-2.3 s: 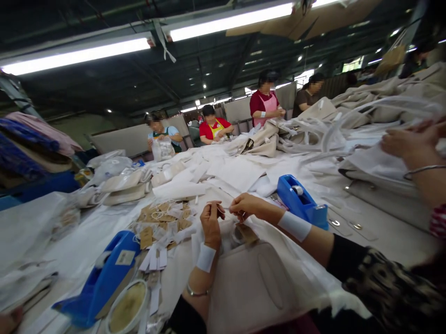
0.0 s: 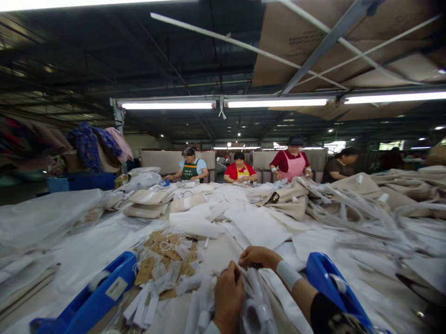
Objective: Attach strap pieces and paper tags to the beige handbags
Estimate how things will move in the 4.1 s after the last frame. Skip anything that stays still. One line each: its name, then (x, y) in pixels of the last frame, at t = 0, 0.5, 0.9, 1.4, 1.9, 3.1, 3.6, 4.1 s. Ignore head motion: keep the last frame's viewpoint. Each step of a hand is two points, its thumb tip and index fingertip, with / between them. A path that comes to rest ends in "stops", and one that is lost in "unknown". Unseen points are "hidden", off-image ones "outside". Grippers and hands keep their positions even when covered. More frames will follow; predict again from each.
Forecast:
brown paper tag with string: hidden hidden (252, 249) (239, 259) (235, 262) (253, 251) hidden hidden
left hand: (237, 279)/(240, 276) (238, 277)/(241, 276) (236, 267)/(235, 265) (226, 262)/(221, 255) (227, 265)/(229, 255) (234, 284)/(247, 273) (232, 281)/(240, 274) (232, 279)/(242, 274)
right hand: (241, 269)/(242, 270) (247, 256)/(243, 255) (248, 256)/(247, 250) (238, 260)/(242, 262) (234, 268)/(236, 268) (248, 250)/(246, 253) (259, 293)/(248, 287) outside

